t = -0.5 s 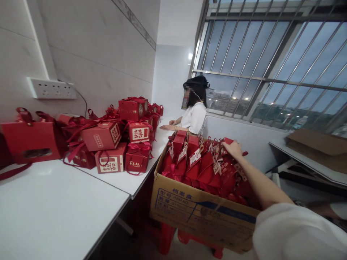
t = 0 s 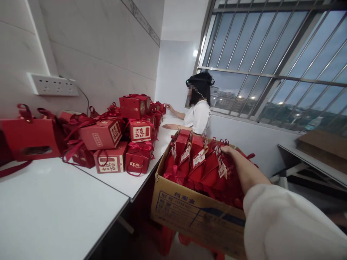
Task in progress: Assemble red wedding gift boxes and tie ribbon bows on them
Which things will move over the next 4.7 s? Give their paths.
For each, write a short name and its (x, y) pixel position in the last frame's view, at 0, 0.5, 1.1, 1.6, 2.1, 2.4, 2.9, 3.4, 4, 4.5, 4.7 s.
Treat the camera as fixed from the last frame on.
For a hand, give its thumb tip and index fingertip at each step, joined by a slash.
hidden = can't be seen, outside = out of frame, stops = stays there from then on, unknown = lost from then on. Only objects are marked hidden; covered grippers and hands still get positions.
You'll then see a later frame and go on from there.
right hand: (217, 145)/(220, 144) (175, 131)/(171, 129) unknown

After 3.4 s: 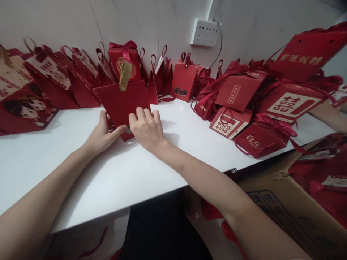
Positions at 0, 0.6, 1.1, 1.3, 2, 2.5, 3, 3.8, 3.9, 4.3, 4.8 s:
red window gift box with gold loop: (124, 107) (114, 104) (120, 106) (130, 109) (123, 112) (120, 102) (115, 97) (114, 129) (117, 132) (117, 138) (116, 139)
left hand: (127, 125)/(118, 114) (120, 123)/(108, 114) (118, 122)/(116, 110) (128, 132)/(123, 111) (111, 118)/(117, 111) (119, 128)/(106, 104) (97, 116)/(107, 112) (109, 116)/(111, 112) (114, 118)/(114, 118) (113, 114)/(117, 112) (114, 113)/(119, 112)
right hand: (133, 118)/(132, 123) (133, 124)/(138, 120) (141, 115)/(143, 112) (145, 111)/(148, 113) (141, 109)/(135, 123) (136, 111)/(141, 108) (136, 109)/(141, 108) (131, 116)/(140, 100) (133, 111)/(141, 95) (127, 115)/(129, 103) (126, 117)/(115, 107)

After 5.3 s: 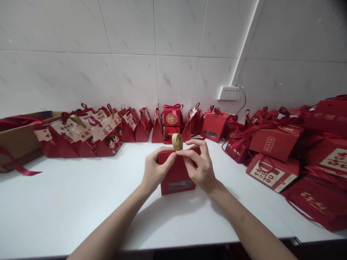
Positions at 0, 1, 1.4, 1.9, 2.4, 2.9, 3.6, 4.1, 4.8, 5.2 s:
left hand: (176, 153)/(177, 151) (176, 149)/(174, 152) (175, 149)/(173, 153) (176, 150)/(175, 154) (175, 154)/(177, 156) (174, 157)/(175, 154) (175, 156)/(175, 156) (175, 155)/(175, 156) (175, 152)/(176, 156) (169, 151)/(175, 148)
right hand: (187, 155)/(176, 155) (180, 158)/(178, 159) (180, 156)/(178, 159) (180, 158)/(178, 159) (180, 155)/(179, 159) (181, 156)/(179, 159) (182, 157)/(178, 158) (183, 156)/(178, 155) (182, 161)/(182, 148) (184, 164)/(183, 141)

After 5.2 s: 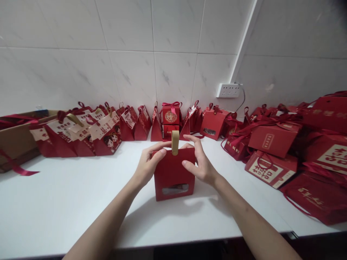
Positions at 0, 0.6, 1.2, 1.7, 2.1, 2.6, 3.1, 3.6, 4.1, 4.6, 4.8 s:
red window gift box with gold loop: (175, 173) (182, 155) (173, 148) (175, 153) (176, 144) (179, 147) (182, 143) (181, 148) stops
left hand: (168, 149)/(174, 146) (160, 145)/(171, 142) (164, 148)/(170, 155) (162, 146)/(169, 148) (153, 145)/(160, 144) (161, 158)/(163, 141) (167, 156)/(162, 139) (173, 167)/(165, 141) (175, 170)/(167, 143) (172, 163)/(162, 140) (171, 159)/(160, 138)
right hand: (183, 162)/(182, 139) (189, 141)/(182, 145) (198, 140)/(189, 152) (198, 140)/(191, 153) (182, 155)/(184, 141) (185, 154)/(186, 153) (199, 144)/(188, 140) (193, 147)/(187, 140) (191, 146)/(186, 144) (189, 145)/(185, 143) (188, 145)/(185, 140)

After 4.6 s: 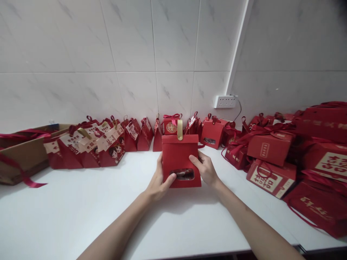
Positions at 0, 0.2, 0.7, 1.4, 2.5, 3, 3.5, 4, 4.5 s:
red window gift box with gold loop: (181, 161) (181, 160) (173, 153) (176, 156) (179, 158) (184, 157) (181, 166) (169, 158) (170, 156)
left hand: (174, 173)/(165, 151) (173, 168)/(163, 149) (168, 164)/(157, 149) (171, 169)/(160, 150) (160, 174)/(161, 149) (177, 181)/(170, 154) (177, 191)/(165, 156) (153, 151)/(161, 151) (154, 153)/(160, 152)
right hand: (190, 155)/(186, 153) (189, 155)/(186, 150) (185, 161)/(183, 152) (188, 157)/(185, 153) (189, 153)/(181, 155) (183, 157)/(178, 161) (187, 157)/(183, 161) (191, 152)/(176, 159) (189, 151)/(178, 165)

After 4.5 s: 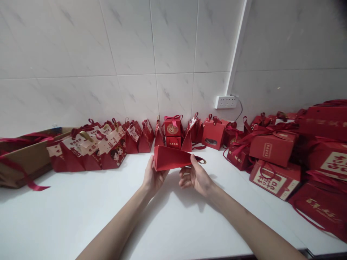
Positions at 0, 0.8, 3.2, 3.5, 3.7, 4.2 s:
red window gift box with gold loop: (171, 158) (182, 171) hidden hidden hidden hidden
left hand: (155, 155)/(161, 154) (173, 178)/(167, 167) unknown
right hand: (190, 153)/(179, 167) (193, 159)/(188, 152) unknown

